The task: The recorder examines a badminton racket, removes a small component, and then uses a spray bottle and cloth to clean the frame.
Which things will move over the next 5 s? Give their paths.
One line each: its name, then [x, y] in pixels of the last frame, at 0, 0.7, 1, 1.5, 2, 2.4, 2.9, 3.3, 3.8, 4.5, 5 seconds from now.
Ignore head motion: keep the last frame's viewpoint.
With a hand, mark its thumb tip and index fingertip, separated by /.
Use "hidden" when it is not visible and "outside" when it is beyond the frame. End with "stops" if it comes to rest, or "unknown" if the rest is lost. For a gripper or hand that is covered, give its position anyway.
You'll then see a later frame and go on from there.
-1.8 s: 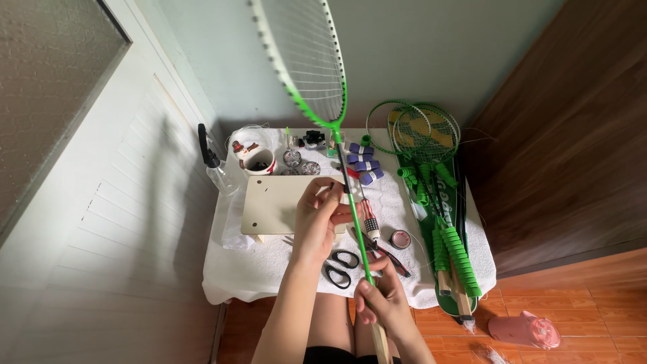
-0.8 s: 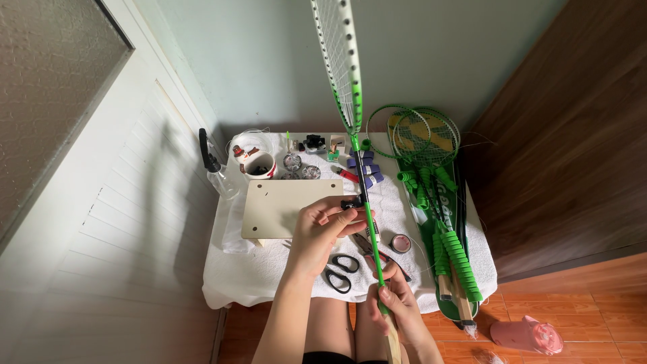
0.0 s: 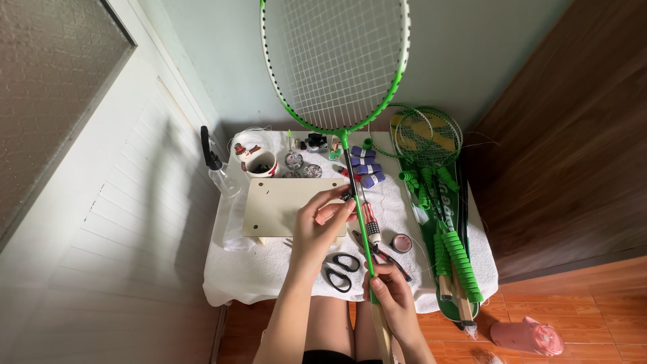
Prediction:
green and white badminton racket: [344, 136] [330, 149] [338, 145] [349, 147] [348, 147] [327, 156] [321, 153] [329, 154] [329, 155] [339, 150] [347, 147]
strip of black tape: [347, 196] [334, 194] [343, 200] [346, 205] [354, 206] [343, 208] [333, 204] [334, 201] [329, 197] [338, 197] [341, 200]
left hand: [350, 205]/[351, 187] [332, 195]/[339, 201] [337, 198]/[346, 203] [353, 210]/[338, 212] [357, 221]/[356, 200] [350, 215]/[337, 215] [337, 207]/[328, 212] [335, 203]/[329, 213] [335, 196]/[327, 202] [341, 196]/[331, 202] [343, 204]/[339, 186]
right hand: [374, 280]/[368, 271] [380, 278]/[357, 273] [377, 287]/[366, 278] [393, 289]/[375, 282] [391, 290]/[373, 282] [377, 276]/[361, 270] [373, 289]/[367, 274] [381, 293]/[361, 287] [365, 297]/[363, 273] [389, 290]/[369, 280] [387, 292]/[369, 272]

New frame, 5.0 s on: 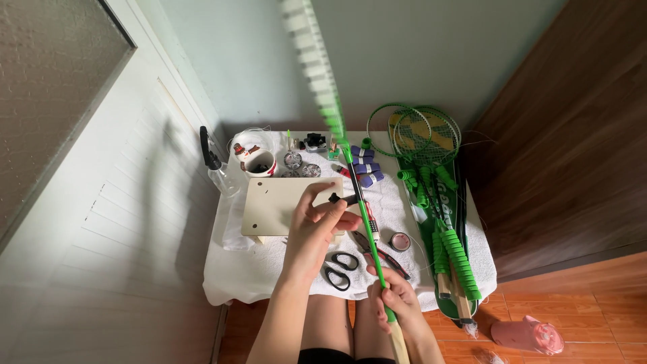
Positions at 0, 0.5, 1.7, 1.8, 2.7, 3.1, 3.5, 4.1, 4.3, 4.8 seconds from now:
green and white badminton racket: [346, 147] [356, 151] [326, 153] [323, 151] [345, 153] [332, 159] [340, 157] [329, 157] [332, 155] [347, 157]
left hand: [341, 203]/[337, 186] [345, 212]/[351, 196] [337, 201]/[338, 193] [332, 197]/[336, 192] [335, 201]/[343, 198] [346, 210]/[328, 207] [336, 206]/[341, 195] stops
right hand: [386, 291]/[368, 271] [387, 289]/[371, 268] [366, 273]/[366, 260] [371, 273]/[367, 259] [377, 284]/[359, 283] [371, 288]/[353, 287] [371, 284]/[356, 278] [376, 275]/[363, 263] [367, 285]/[368, 264] [382, 285]/[364, 277]

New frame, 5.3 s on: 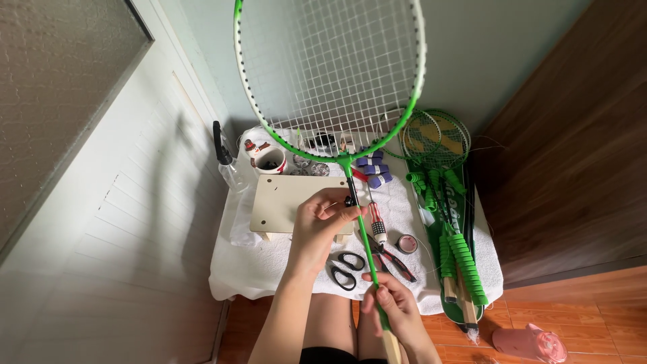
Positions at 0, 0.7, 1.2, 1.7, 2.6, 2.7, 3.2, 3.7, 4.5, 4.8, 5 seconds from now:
green and white badminton racket: [346, 162] [348, 168] [354, 154] [351, 157] [359, 167] [357, 167] [352, 169] [350, 166] [356, 157] [354, 159] [352, 166]
strip of black tape: [349, 201] [343, 199] [348, 192] [348, 197] [358, 200] [358, 200] [352, 203] [352, 205] [364, 193] [362, 196] [359, 199]
left hand: [357, 213]/[353, 197] [349, 204]/[335, 205] [346, 201]/[347, 190] [357, 203]/[353, 189] [365, 202]/[358, 193] [365, 202]/[357, 194] [360, 206]/[353, 197] [363, 207]/[354, 203] [363, 204]/[359, 186] [362, 204]/[356, 190] [360, 203]/[351, 195]
right hand: [380, 289]/[364, 279] [368, 280]/[367, 272] [392, 275]/[371, 265] [383, 278]/[375, 261] [380, 278]/[385, 263] [380, 277]/[385, 264] [382, 282]/[383, 269] [382, 278]/[391, 264] [387, 284]/[383, 270] [383, 280]/[387, 269] [382, 278]/[391, 261]

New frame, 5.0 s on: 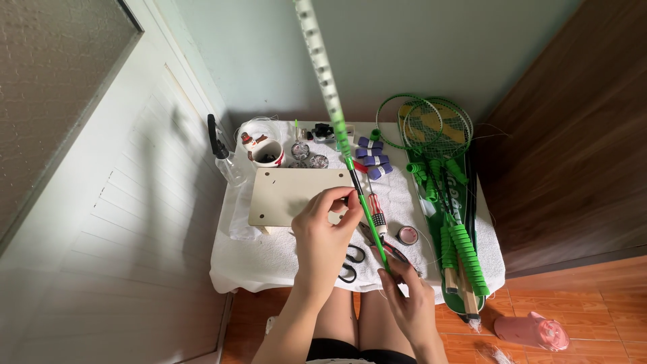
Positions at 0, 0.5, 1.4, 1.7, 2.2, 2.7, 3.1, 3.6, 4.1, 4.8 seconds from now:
green and white badminton racket: [349, 160] [346, 162] [347, 160] [364, 159] [369, 155] [355, 162] [349, 169] [344, 169] [366, 160] [356, 165]
strip of black tape: [355, 196] [354, 199] [354, 208] [362, 206] [364, 205] [356, 201] [354, 204] [342, 197] [354, 193] [351, 200]
left hand: [356, 200]/[347, 192] [356, 206]/[349, 196] [348, 199]/[352, 198] [355, 200]/[361, 198] [361, 212]/[367, 195] [362, 215]/[358, 194] [362, 209]/[349, 206] [349, 199]/[344, 196] [357, 199]/[354, 193] [366, 208]/[340, 204]
right hand: [382, 273]/[390, 256] [382, 280]/[382, 268] [394, 288]/[378, 277] [405, 290]/[382, 284] [406, 284]/[383, 277] [395, 287]/[376, 279] [373, 275]/[381, 254] [383, 274]/[374, 258] [399, 274]/[373, 269] [395, 280]/[369, 275]

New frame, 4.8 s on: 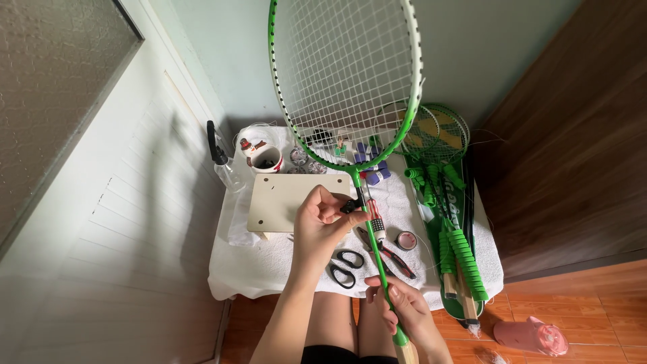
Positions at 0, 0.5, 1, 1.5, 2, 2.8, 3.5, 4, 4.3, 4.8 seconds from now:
green and white badminton racket: [355, 172] [360, 172] [341, 170] [335, 168] [346, 168] [353, 175] [344, 181] [343, 179] [360, 176] [359, 176]
strip of black tape: [350, 206] [358, 204] [343, 197] [334, 189] [339, 193] [352, 200] [348, 202] [338, 193] [349, 195] [351, 199]
left hand: [364, 215]/[339, 210] [361, 218]/[360, 197] [351, 202]/[342, 204] [336, 194]/[337, 193] [338, 198]/[337, 195] [352, 207]/[341, 205] [351, 208]/[341, 212] [339, 196]/[338, 199] [349, 200]/[346, 199] [353, 205]/[356, 194]
right hand: [394, 286]/[367, 281] [395, 285]/[370, 279] [372, 276]/[373, 268] [374, 278]/[364, 269] [378, 292]/[365, 268] [382, 292]/[372, 272] [382, 271]/[372, 256] [386, 278]/[364, 269] [388, 281]/[375, 264] [389, 280]/[373, 267]

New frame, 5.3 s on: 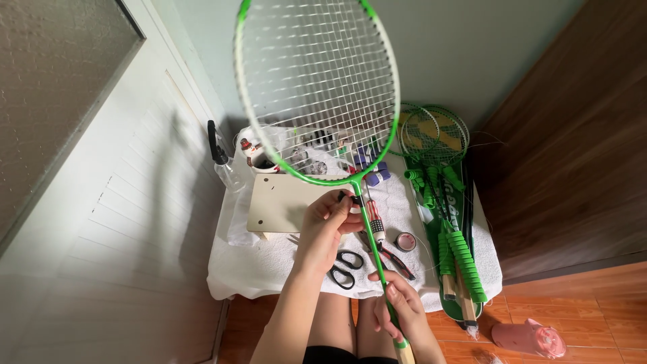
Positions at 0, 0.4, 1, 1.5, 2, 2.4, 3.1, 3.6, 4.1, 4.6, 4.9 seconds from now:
green and white badminton racket: [356, 181] [357, 180] [358, 184] [352, 180] [365, 175] [358, 182] [356, 191] [365, 192] [393, 188] [394, 197] [404, 197]
strip of black tape: [348, 198] [349, 203] [355, 200] [351, 195] [352, 193] [352, 197] [350, 210] [336, 203] [283, 248] [299, 255] [303, 259]
left hand: [346, 200]/[353, 199] [359, 215]/[347, 204] [351, 210]/[355, 201] [347, 200]/[350, 198] [345, 197]/[351, 196] [352, 206]/[344, 206] [356, 218]/[350, 208] [338, 206]/[345, 203] [287, 253]/[280, 250] [295, 253]/[294, 255] [298, 265]/[300, 259]
right hand: [392, 285]/[372, 280] [390, 280]/[365, 274] [390, 278]/[370, 266] [386, 268]/[381, 258] [392, 273]/[370, 270] [380, 282]/[367, 276] [379, 291]/[377, 285] [401, 295]/[381, 306] [420, 293]/[398, 297] [419, 307]/[399, 310] [426, 309]/[405, 311]

